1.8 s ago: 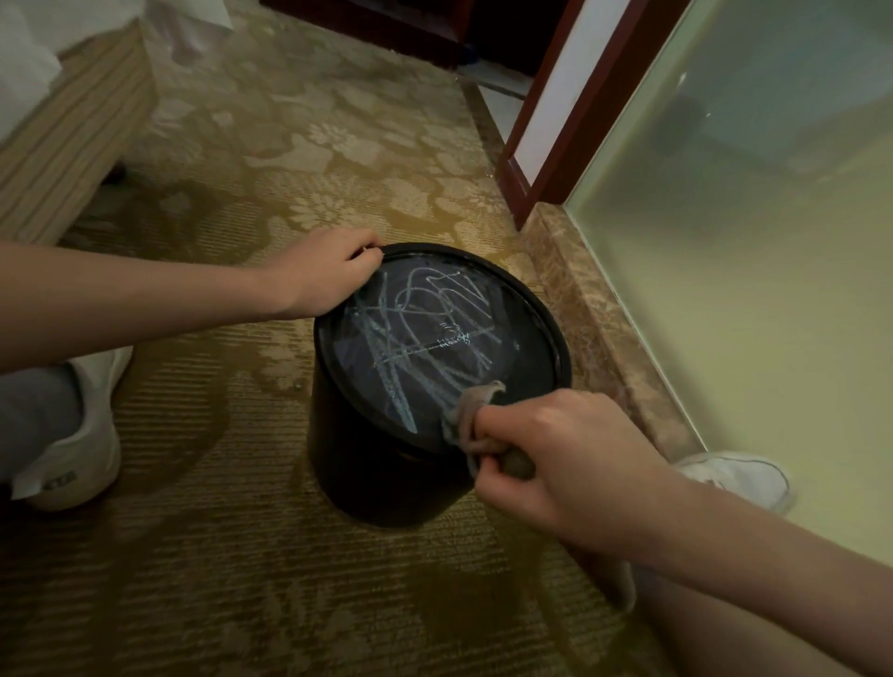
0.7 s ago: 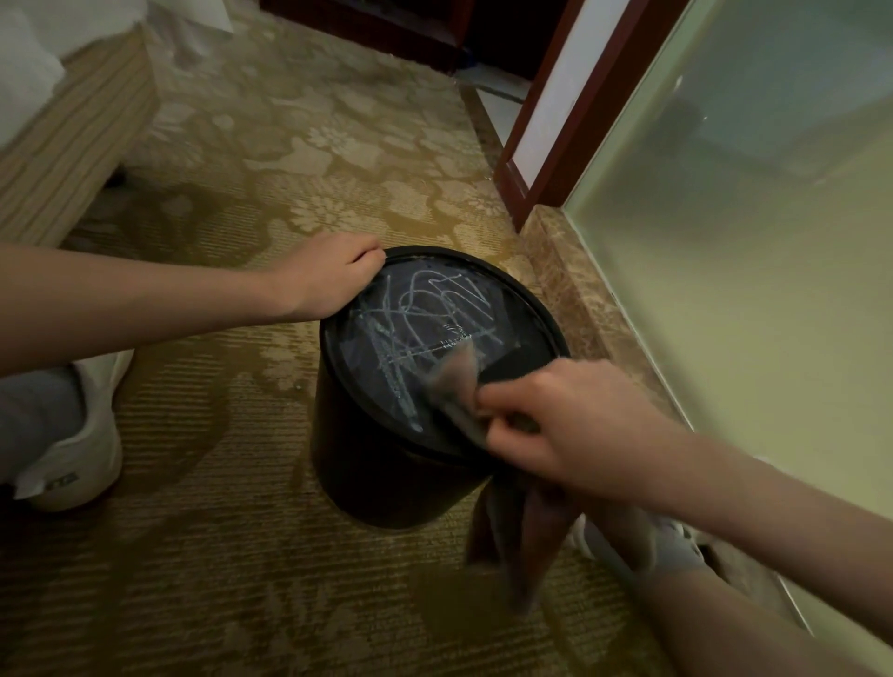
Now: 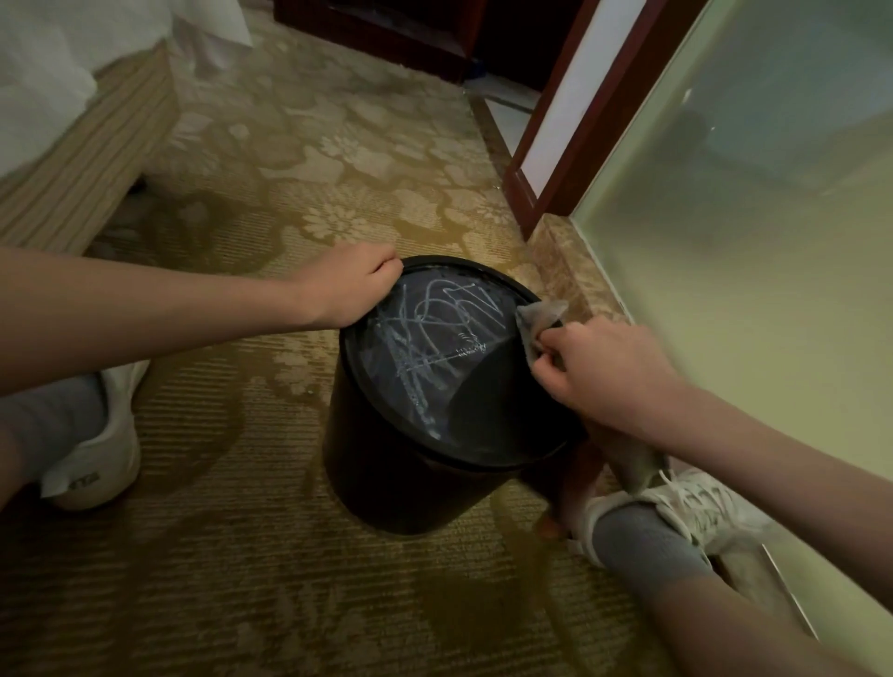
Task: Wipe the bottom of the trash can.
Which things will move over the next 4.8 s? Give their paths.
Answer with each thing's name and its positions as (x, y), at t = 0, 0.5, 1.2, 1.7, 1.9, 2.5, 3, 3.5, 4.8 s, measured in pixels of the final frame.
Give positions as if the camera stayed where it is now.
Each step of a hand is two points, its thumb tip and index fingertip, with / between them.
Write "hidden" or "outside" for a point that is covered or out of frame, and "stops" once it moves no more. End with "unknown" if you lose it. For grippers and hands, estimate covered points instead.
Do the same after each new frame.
gray and pink cleaning cloth: (579, 426) (566, 435) (509, 421) (506, 469) (537, 481) (549, 481) (546, 484) (537, 486) (500, 438)
left hand: (403, 256)/(394, 281) (400, 254)/(390, 280) (400, 255)/(392, 279) (398, 252)/(391, 279) (400, 249)/(395, 271) (399, 251)/(396, 269) (389, 249)/(385, 282) (385, 249)/(391, 282) (392, 261)/(400, 285)
right hand: (533, 354)/(546, 367) (514, 348)/(523, 357) (496, 406)/(486, 406) (493, 450)/(518, 454) (459, 424)/(456, 432) (442, 412)/(414, 412) (422, 389)/(401, 385) (422, 406)/(396, 404) (404, 335)/(392, 327)

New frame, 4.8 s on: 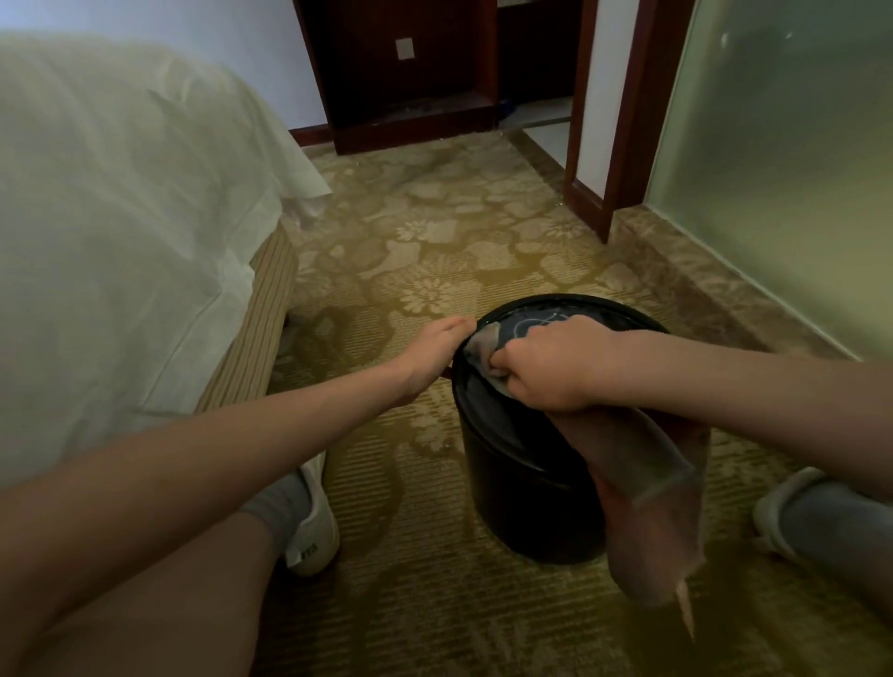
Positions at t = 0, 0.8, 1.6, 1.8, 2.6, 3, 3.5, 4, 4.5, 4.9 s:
gray and pink cleaning cloth: (621, 447) (620, 444) (626, 424) (624, 419) (640, 418) (657, 385) (671, 406) (673, 443) (709, 407) (673, 409)
right hand: (503, 379)/(493, 374) (505, 385)/(483, 390) (512, 372)/(499, 382) (519, 356)/(503, 363) (537, 354)/(517, 356) (571, 332)/(553, 332) (581, 358)/(561, 368) (596, 391)/(567, 395) (633, 347)/(637, 341) (566, 343)/(568, 333)

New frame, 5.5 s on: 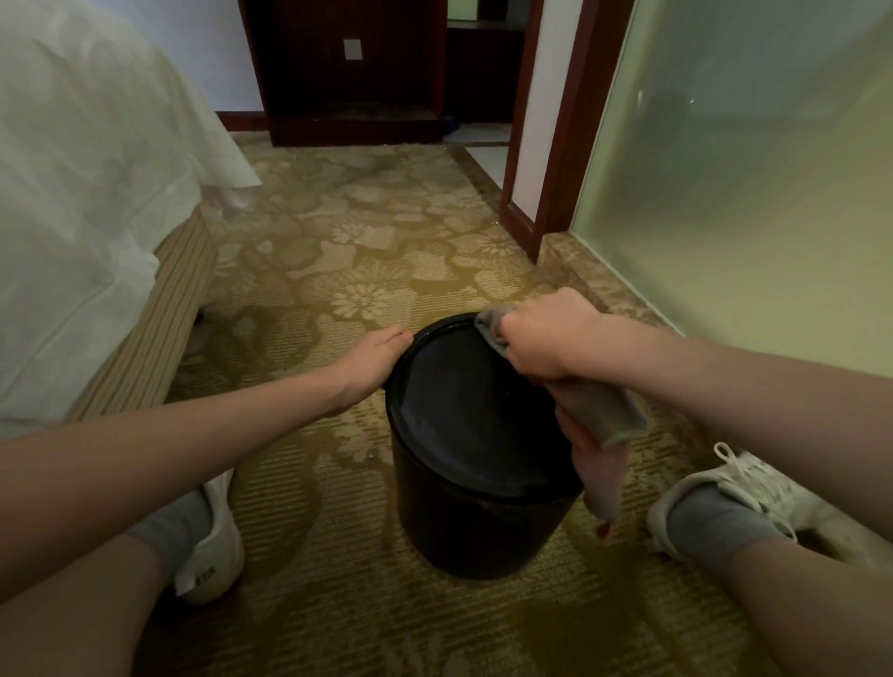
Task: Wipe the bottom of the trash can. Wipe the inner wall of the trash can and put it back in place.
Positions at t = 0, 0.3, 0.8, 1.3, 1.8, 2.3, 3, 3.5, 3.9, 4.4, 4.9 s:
black trash can with silver rim: (483, 442) (484, 444) (488, 444) (485, 444) (496, 432) (489, 424) (504, 424) (493, 429) (500, 430) (508, 426) (475, 380)
gray and pink cleaning cloth: (583, 405) (609, 452) (611, 505) (603, 512) (662, 395) (603, 396) (536, 358) (509, 383) (506, 424) (692, 371) (587, 497)
left hand: (413, 328)/(425, 351) (413, 330)/(424, 348) (411, 333)/(417, 359) (417, 330)/(426, 349) (576, 508)/(555, 473) (550, 473)/(528, 449) (637, 434)/(593, 422) (462, 362)/(445, 339) (464, 367)/(462, 342) (565, 494)/(527, 452) (487, 287)/(459, 286)
right hand: (506, 335)/(506, 326) (519, 382)/(525, 374) (516, 480)/(526, 488) (513, 472)/(509, 484) (659, 317)/(646, 324) (566, 364)/(571, 303) (576, 390)/(547, 359) (525, 401)/(506, 386) (525, 436)/(499, 426) (650, 293)/(653, 320) (560, 428)/(559, 451)

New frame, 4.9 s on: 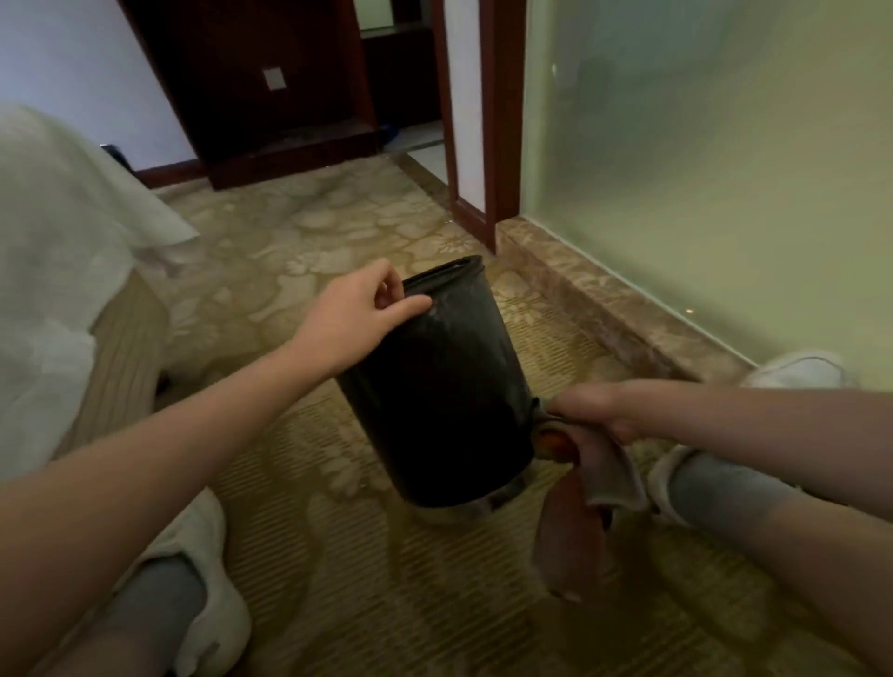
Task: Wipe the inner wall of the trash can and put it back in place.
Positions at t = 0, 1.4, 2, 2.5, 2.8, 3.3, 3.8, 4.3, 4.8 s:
black trash can with silver rim: (440, 391) (436, 399) (442, 406) (422, 400) (425, 398) (415, 406) (413, 427) (522, 362) (501, 362)
gray and pink cleaning cloth: (579, 482) (517, 412) (530, 483) (501, 471) (531, 469) (548, 503) (543, 514) (595, 214) (573, 257)
left hand: (425, 296)/(399, 301) (422, 343)/(428, 328) (446, 375)/(450, 351) (425, 366)/(427, 347) (417, 370)/(418, 356) (376, 376)/(383, 355) (433, 374)/(375, 416) (523, 471)/(540, 496) (480, 474)/(467, 498)
right hand: (539, 418)/(542, 441) (505, 321)/(493, 327) (537, 391)/(528, 393) (530, 381)/(521, 379) (517, 374)/(510, 381) (533, 425)/(523, 428) (513, 411)/(500, 431) (416, 245)/(446, 236) (428, 250)/(458, 243)

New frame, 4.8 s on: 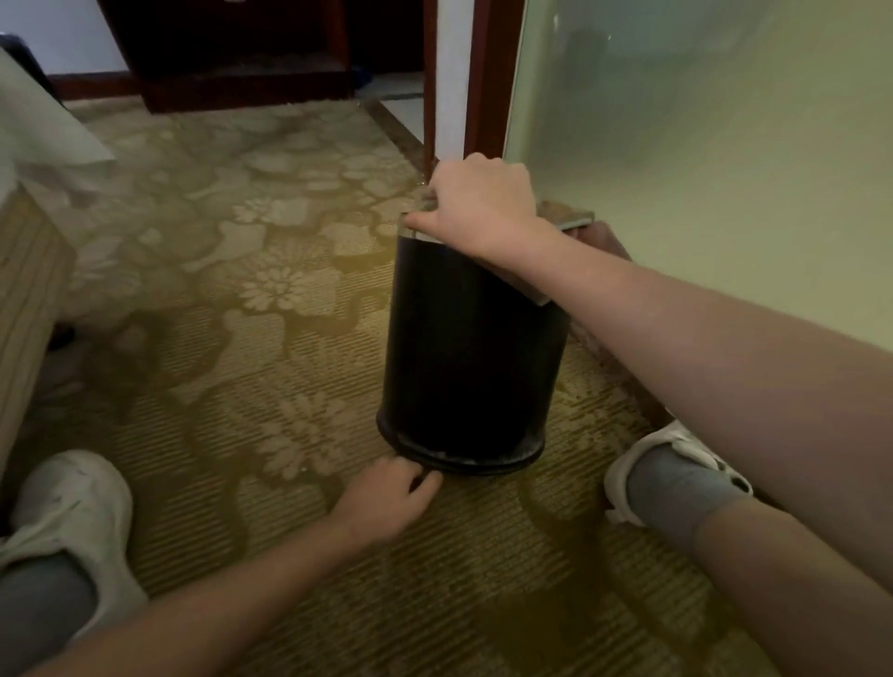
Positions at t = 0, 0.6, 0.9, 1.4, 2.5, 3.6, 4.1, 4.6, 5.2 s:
black trash can with silver rim: (472, 346) (470, 347) (470, 346) (460, 334) (455, 331) (452, 339) (423, 327) (381, 365) (379, 378)
gray and pink cleaning cloth: (565, 235) (497, 144) (598, 214) (524, 408) (511, 397) (518, 411) (451, 464) (509, 389) (507, 434)
left hand: (436, 468)/(420, 492) (502, 269)/(479, 218) (475, 276)/(441, 250) (498, 254)/(455, 221) (496, 243)/(468, 227) (498, 254)/(462, 246) (475, 284)/(430, 270) (411, 384)/(359, 373) (412, 405)/(365, 394)
right hand: (399, 206)/(435, 202) (441, 142)/(468, 120) (624, 143)/(639, 123) (557, 366)/(551, 363) (550, 353)/(557, 347) (556, 373)/(556, 371) (485, 407)/(489, 404) (513, 336)/(523, 322) (497, 464)/(525, 416)

